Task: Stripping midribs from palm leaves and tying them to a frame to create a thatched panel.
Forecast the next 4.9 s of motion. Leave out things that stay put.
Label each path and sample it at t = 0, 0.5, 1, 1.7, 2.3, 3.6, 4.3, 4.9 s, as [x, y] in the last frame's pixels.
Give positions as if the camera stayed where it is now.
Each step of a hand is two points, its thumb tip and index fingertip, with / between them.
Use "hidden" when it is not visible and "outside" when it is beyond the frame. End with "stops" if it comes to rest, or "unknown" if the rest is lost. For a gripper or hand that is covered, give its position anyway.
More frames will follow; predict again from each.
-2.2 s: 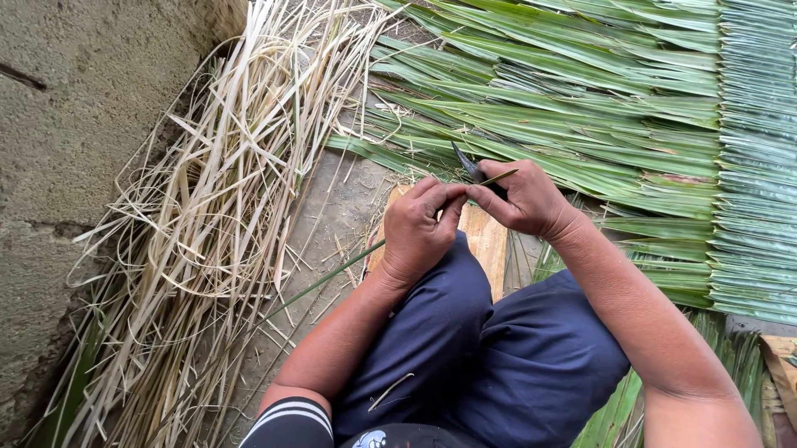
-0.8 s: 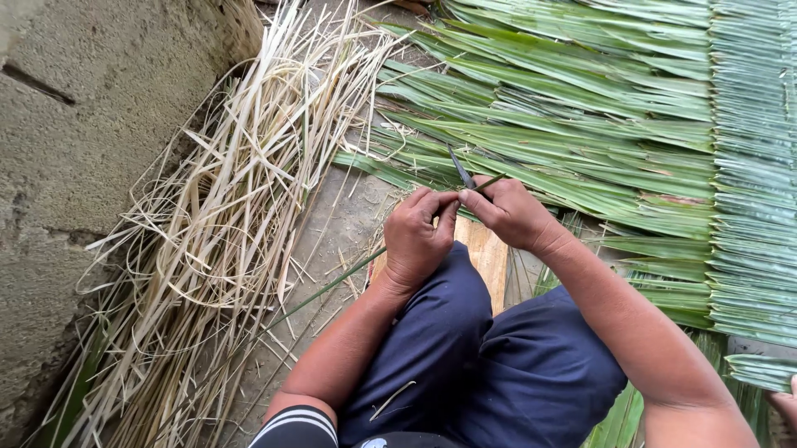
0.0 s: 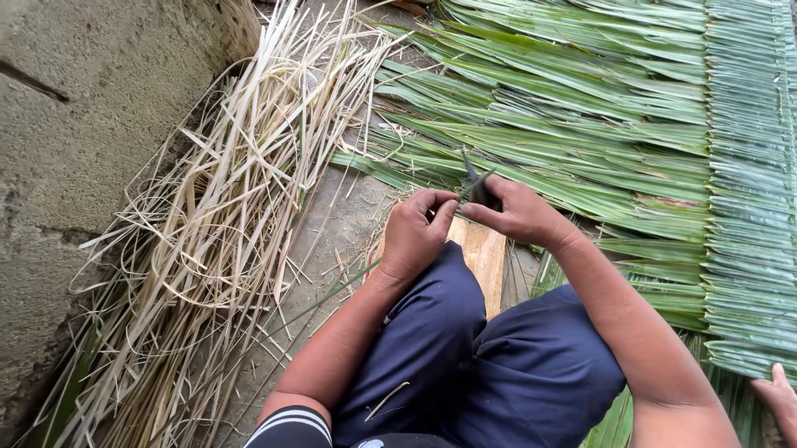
small knife: [474, 182] [487, 300] stops
long thin green palm strip: [430, 224] [432, 205] [473, 185] [471, 189] [469, 195] [451, 194] [464, 169] [453, 182]
left hand: [454, 203]/[458, 197] [456, 188]/[460, 182] [501, 156]/[496, 159] [525, 129]/[531, 97] [489, 172]/[500, 143] [468, 147]/[480, 138] [487, 112]/[477, 153] [447, 118]/[444, 153]
right hand: [467, 208]/[479, 202] [475, 291]/[473, 267] [509, 218]/[494, 205] [561, 136]/[548, 126] [517, 127]/[515, 117] [498, 158]/[512, 154] [491, 160]/[503, 159] [507, 167]/[519, 168]

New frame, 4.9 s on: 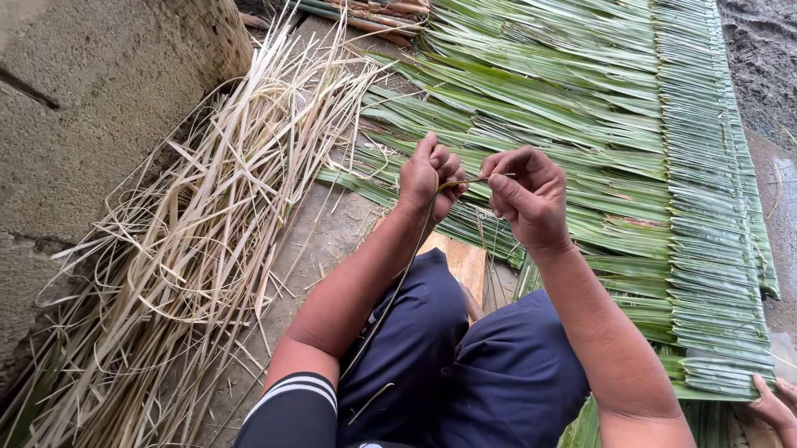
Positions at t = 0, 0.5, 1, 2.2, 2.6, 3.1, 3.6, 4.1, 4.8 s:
left hand: [433, 133]/[431, 165] [427, 139]/[432, 168] [446, 133]/[451, 172] [453, 124]/[459, 162] [439, 133]/[445, 165] [449, 131]/[455, 161] [435, 133]/[443, 162] [451, 133]/[454, 165] [430, 135]/[441, 157]
right hand: [489, 173]/[500, 174] [442, 189]/[445, 187] [441, 196]/[444, 190] [438, 208]/[444, 201] [442, 208]/[448, 202] [436, 198]/[444, 184] [443, 203]/[449, 194] stops

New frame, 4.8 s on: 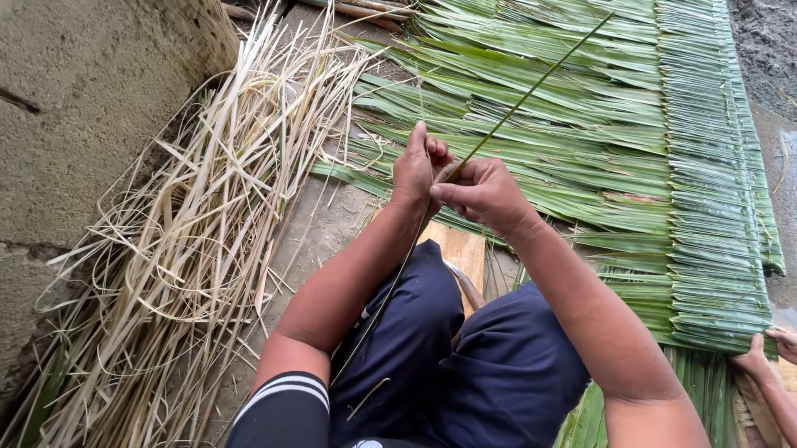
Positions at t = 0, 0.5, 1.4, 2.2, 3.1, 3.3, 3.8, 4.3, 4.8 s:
long thin green palm strip: [436, 185] [447, 176] [443, 177] [432, 182] [428, 186] [426, 186] [439, 135] [440, 164] [433, 177]
left hand: [420, 124]/[432, 146] [448, 114]/[454, 146] [440, 111]/[446, 145] [420, 117]/[428, 146] [402, 121]/[412, 142] [431, 102]/[436, 134] [445, 95]/[443, 135] [445, 106]/[445, 143] [416, 100]/[426, 137]
right hand: [430, 191]/[436, 184] [441, 182]/[449, 178] [437, 183]/[446, 177] [426, 188]/[434, 184] [420, 193]/[428, 189] [415, 192]/[424, 188] [430, 138]/[437, 136] [435, 173]/[442, 167] [427, 192]/[432, 183]

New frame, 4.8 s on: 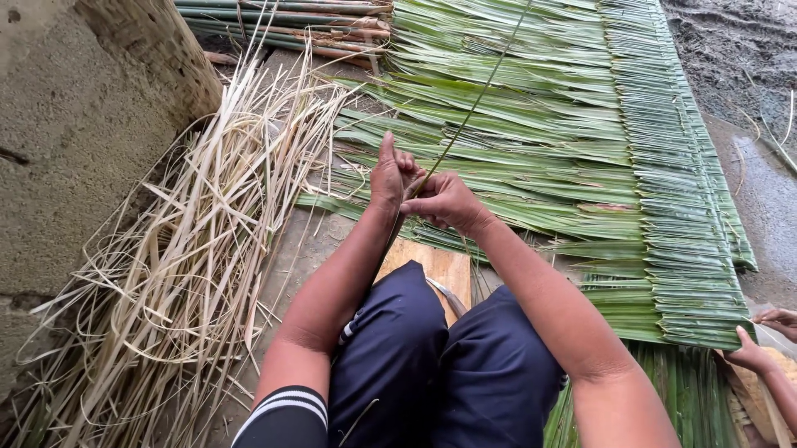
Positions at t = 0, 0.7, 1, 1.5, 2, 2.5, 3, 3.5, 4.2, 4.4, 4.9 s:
long thin green palm strip: [408, 198] [406, 201] [401, 211] [404, 196] [404, 208] [407, 197] [402, 209] [398, 210] [392, 217] [394, 213] [403, 200]
left hand: [388, 130]/[400, 163] [389, 142]/[395, 167] [373, 138]/[384, 163] [392, 146]/[399, 169] [385, 142]/[393, 166] [413, 141]/[419, 167] [381, 139]/[391, 162] [401, 135]/[408, 160] [364, 137]/[375, 161] [401, 136]/[410, 163] [409, 156]/[415, 179]
right hand: [403, 211]/[408, 203] [395, 212]/[400, 203] [392, 225]/[396, 215] [397, 206]/[403, 198] [396, 220]/[399, 210] [399, 206]/[405, 198] [392, 220]/[398, 212] [384, 221]/[390, 212] [381, 228]/[385, 220] [383, 222]/[385, 211] [393, 209]/[399, 200]

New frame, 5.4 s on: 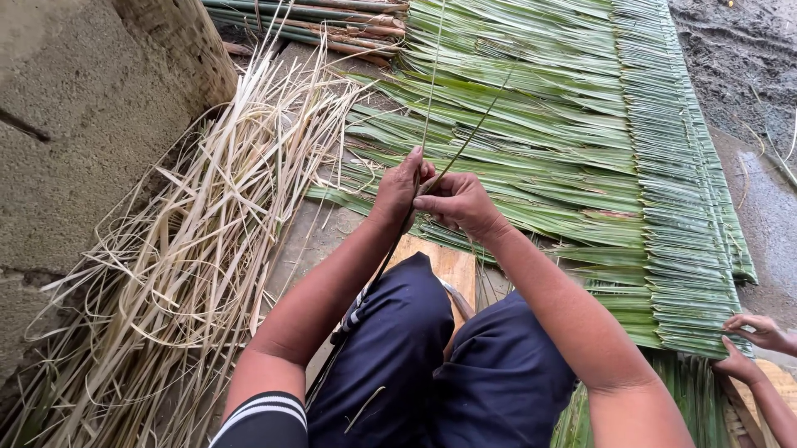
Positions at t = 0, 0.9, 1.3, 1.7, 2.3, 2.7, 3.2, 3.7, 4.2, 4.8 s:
left hand: [417, 148]/[423, 172] [433, 153]/[439, 175] [418, 142]/[423, 163] [412, 130]/[422, 153] [415, 137]/[423, 157] [430, 149]/[443, 173] [425, 147]/[434, 165] [435, 150]/[444, 168] [408, 130]/[416, 148] [425, 147]/[434, 163]
right hand: [415, 204]/[421, 197] [419, 200]/[425, 193] [412, 211]/[417, 203] [404, 211]/[409, 200] [405, 216]/[411, 207] [422, 202]/[428, 194] [417, 210]/[423, 200] [425, 200]/[430, 190] [405, 216]/[409, 208] [423, 192]/[429, 184]

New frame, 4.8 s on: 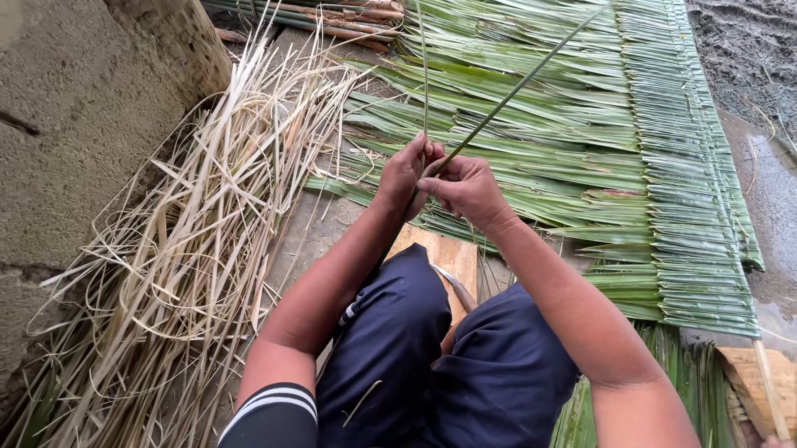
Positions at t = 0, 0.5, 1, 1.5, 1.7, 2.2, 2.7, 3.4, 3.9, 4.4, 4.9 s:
long thin green palm strip: [422, 178] [414, 187] [421, 184] [419, 179] [425, 172] [411, 199] [410, 192] [410, 194] [398, 209] [425, 173] [414, 187]
left hand: [420, 136]/[430, 152] [422, 126]/[431, 149] [422, 136]/[427, 154] [416, 127]/[422, 146] [433, 139]/[434, 156] [418, 125]/[427, 145] [411, 139]/[419, 156] [409, 145]/[420, 163] [388, 118]/[405, 133] [429, 141]/[435, 151] [416, 129]/[427, 140]
right hand: [419, 183]/[424, 175] [403, 195]/[410, 185] [416, 190]/[422, 180] [409, 183]/[415, 174] [419, 177]/[427, 167] [401, 208]/[405, 198] [406, 199]/[410, 190] [403, 203]/[406, 191] [388, 218]/[390, 204] [420, 179]/[427, 167] [410, 197]/[414, 185]

